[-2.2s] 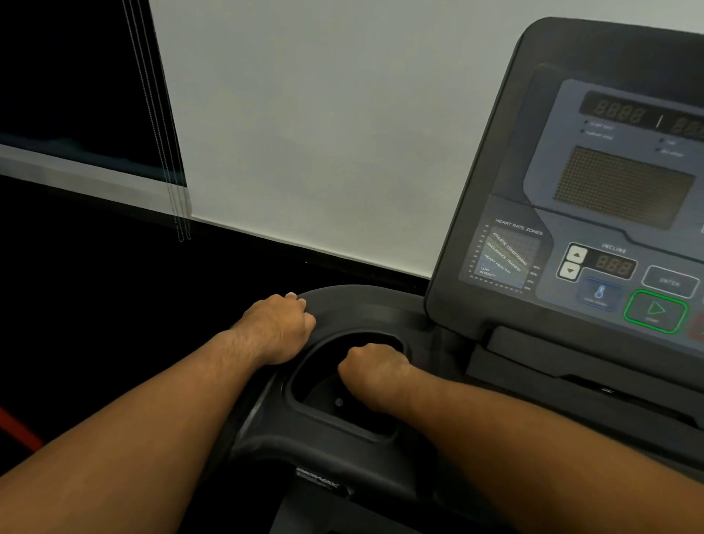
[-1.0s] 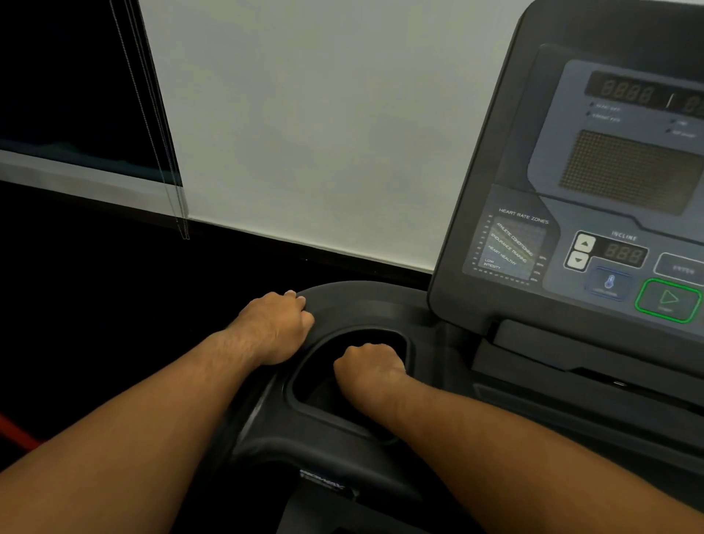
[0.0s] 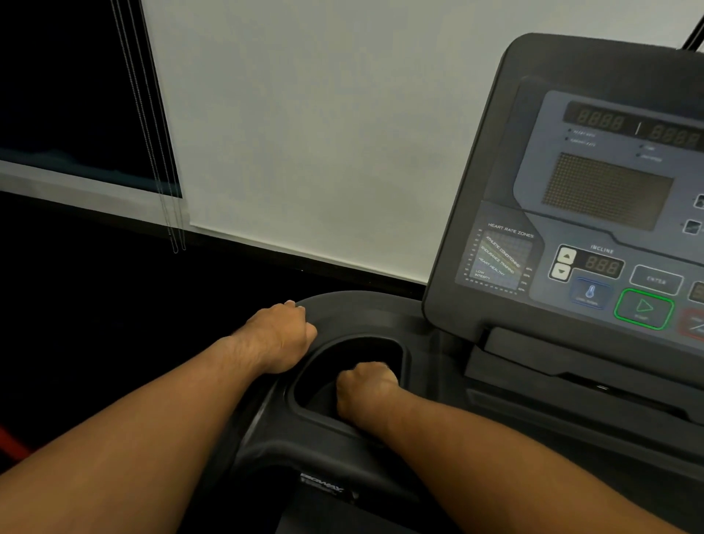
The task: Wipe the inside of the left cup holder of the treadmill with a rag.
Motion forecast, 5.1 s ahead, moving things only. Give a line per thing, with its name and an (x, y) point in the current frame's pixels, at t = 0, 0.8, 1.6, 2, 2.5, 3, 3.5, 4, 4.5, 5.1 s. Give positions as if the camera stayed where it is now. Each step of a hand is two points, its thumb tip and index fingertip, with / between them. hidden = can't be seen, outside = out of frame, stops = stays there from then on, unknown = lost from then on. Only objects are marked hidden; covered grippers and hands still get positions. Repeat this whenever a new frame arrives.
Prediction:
dark gray rag: (330, 390) (340, 387) (278, 377) (294, 320) (292, 364) (295, 322) (285, 315) (191, 418) (276, 304) (269, 359)
left hand: (302, 324)/(298, 322) (302, 320)/(299, 326) (247, 319)/(255, 330) (233, 341)/(247, 350) (226, 331)/(235, 356) (199, 327)/(208, 339) (215, 334)/(228, 350) (191, 323)/(207, 340) (189, 329)/(204, 344) (216, 303)/(235, 326)
right hand: (342, 388)/(348, 377) (341, 409)/(344, 402) (276, 409)/(270, 366) (283, 343)/(290, 318) (300, 378)/(289, 348) (280, 354)/(278, 324) (289, 346)/(281, 322) (218, 458)/(193, 432) (284, 302)/(275, 305) (267, 397)/(267, 348)

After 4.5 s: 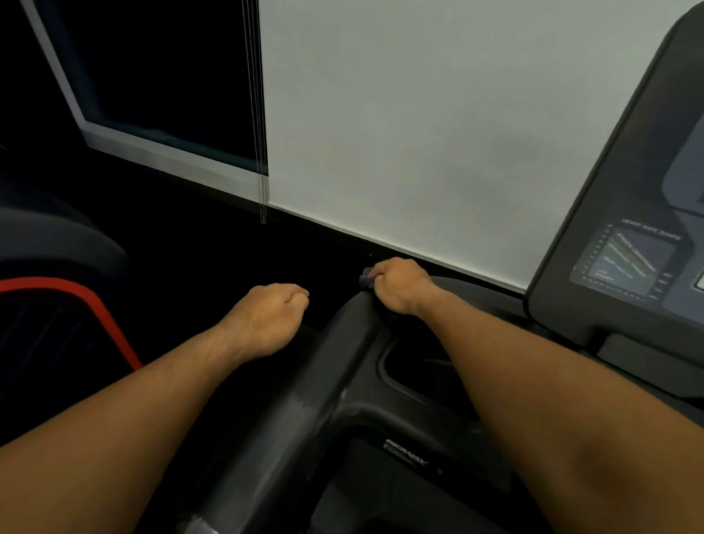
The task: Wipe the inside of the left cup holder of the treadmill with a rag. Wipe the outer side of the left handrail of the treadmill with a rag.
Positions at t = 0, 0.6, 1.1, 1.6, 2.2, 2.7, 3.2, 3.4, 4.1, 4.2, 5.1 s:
dark gray rag: (367, 280) (366, 328) (294, 424) (243, 485) (462, 431) (371, 387) (305, 392) (306, 410) (287, 343) (289, 391) (293, 432)
left hand: (299, 290)/(310, 306) (332, 268)/(341, 293) (335, 299)/(341, 328) (346, 317)/(337, 352) (354, 337)/(343, 365) (314, 331)/(316, 361) (263, 333)/(262, 377) (269, 320)/(271, 362) (254, 281)/(262, 279) (272, 348)/(266, 356) (289, 444)/(262, 377)
right hand: (376, 279)/(365, 280) (362, 363)/(364, 319) (303, 473)/(294, 416) outside/(222, 502) (475, 484)/(456, 445) (368, 401)/(366, 380) (280, 422)/(267, 394) (320, 353)/(306, 358) (331, 343)/(330, 314) (318, 400)/(308, 373) (320, 424)/(329, 379)

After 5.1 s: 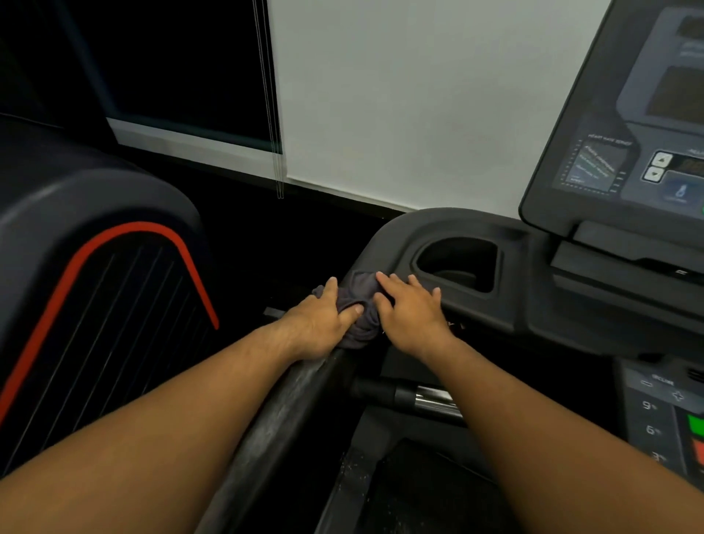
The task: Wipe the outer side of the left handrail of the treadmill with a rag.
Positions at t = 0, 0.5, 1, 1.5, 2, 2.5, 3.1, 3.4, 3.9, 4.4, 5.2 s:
dark gray rag: (359, 303) (373, 298) (346, 318) (335, 366) (345, 342) (314, 390) (323, 378) (291, 418) (315, 374) (284, 431) (246, 482)
left hand: (359, 305)/(331, 273) (382, 321)/(353, 265) (343, 316)/(314, 315) (345, 378)/(318, 317) (359, 345)/(309, 324) (317, 405)/(280, 347) (331, 387)/(294, 331) (294, 475)/(277, 383) (334, 411)/(282, 336) (271, 497)/(258, 403) (214, 515)/(219, 460)
right hand: (378, 293)/(379, 270) (397, 317)/(392, 299) (361, 302)/(358, 291) (353, 311)/(358, 297) (357, 314)/(353, 301) (331, 336)/(334, 318) (332, 331)/(344, 313) (319, 343)/(330, 329) (321, 339)/(329, 348) (307, 349)/(318, 335) (267, 411)/(277, 368)

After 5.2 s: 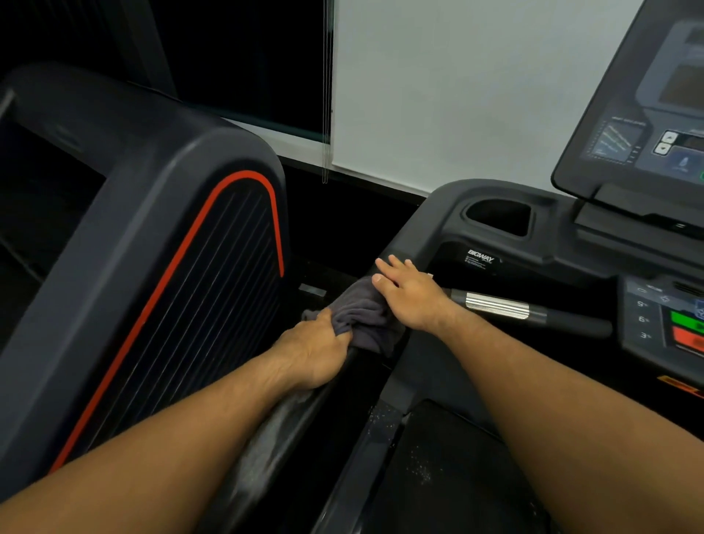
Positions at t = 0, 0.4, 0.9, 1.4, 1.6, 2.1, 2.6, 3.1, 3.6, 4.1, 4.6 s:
dark gray rag: (363, 316) (364, 305) (361, 327) (348, 353) (341, 358) (346, 350) (327, 380) (298, 397) (291, 398) (261, 479) (244, 523)
left hand: (349, 324)/(339, 309) (376, 323)/(363, 280) (353, 331)/(322, 304) (345, 376)/(328, 326) (333, 351)/(307, 330) (350, 377)/(342, 325) (314, 378)/(296, 338) (310, 462)/(322, 389) (305, 437)/(310, 369) (241, 486)/(227, 417) outside/(234, 481)
right hand: (376, 275)/(376, 258) (381, 282)/(380, 271) (380, 281)/(379, 274) (376, 294)/(373, 281) (357, 314)/(349, 295) (358, 309)/(358, 297) (335, 346)/(339, 324) (327, 345)/(333, 328) (316, 360)/(329, 340) (273, 383)/(284, 349) (284, 417)/(291, 378)

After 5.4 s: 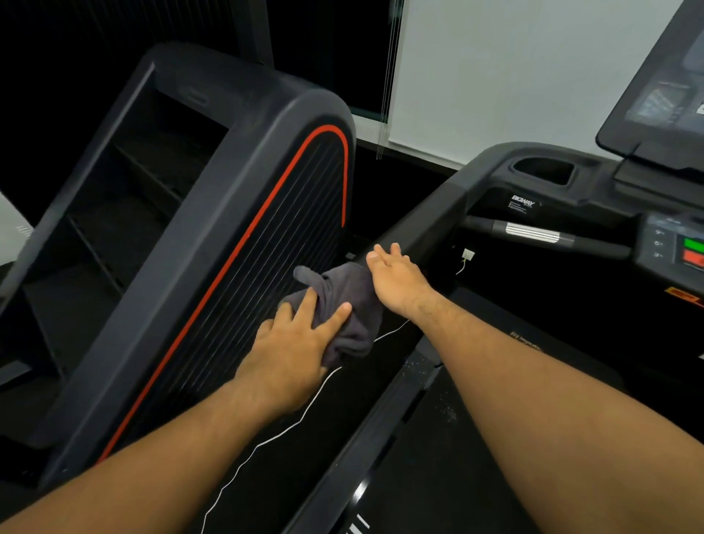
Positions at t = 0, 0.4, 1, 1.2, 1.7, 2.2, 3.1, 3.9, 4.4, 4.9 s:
dark gray rag: (341, 306) (350, 301) (382, 267) (397, 259) (479, 237) (618, 264) outside outside outside outside
left hand: (336, 354)/(348, 296) (349, 319)/(356, 271) (382, 268)/(374, 238) (402, 251)/(394, 233) (511, 214)/(500, 216) (679, 178)/(649, 203) outside outside outside outside
right hand: (372, 253)/(375, 243) (373, 254)/(377, 250) (418, 264)/(413, 262) (404, 272)/(407, 238) (518, 236)/(513, 213) outside/(684, 209) outside outside outside outside

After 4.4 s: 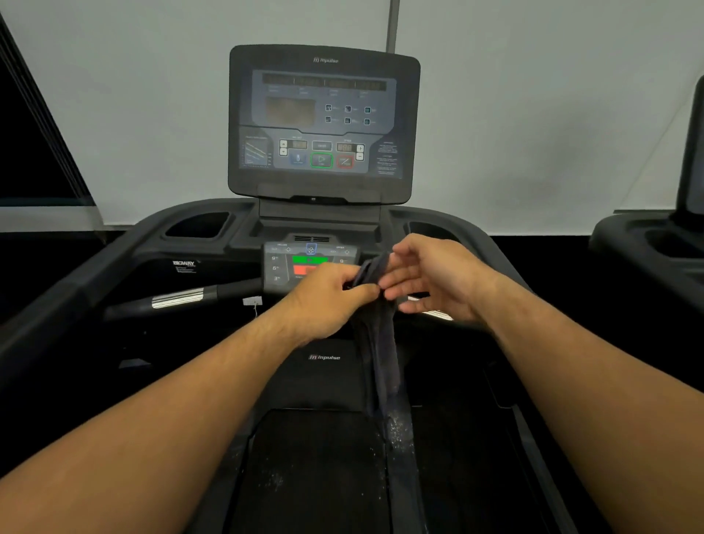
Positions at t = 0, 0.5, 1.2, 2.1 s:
dark gray rag: (380, 330) (384, 359) (461, 452) outside
left hand: (378, 290)/(386, 292) (354, 275)/(372, 284) (430, 363)/(449, 367) outside
right hand: (394, 253)/(379, 274) (385, 321)/(386, 320) (496, 391)/(513, 400) outside

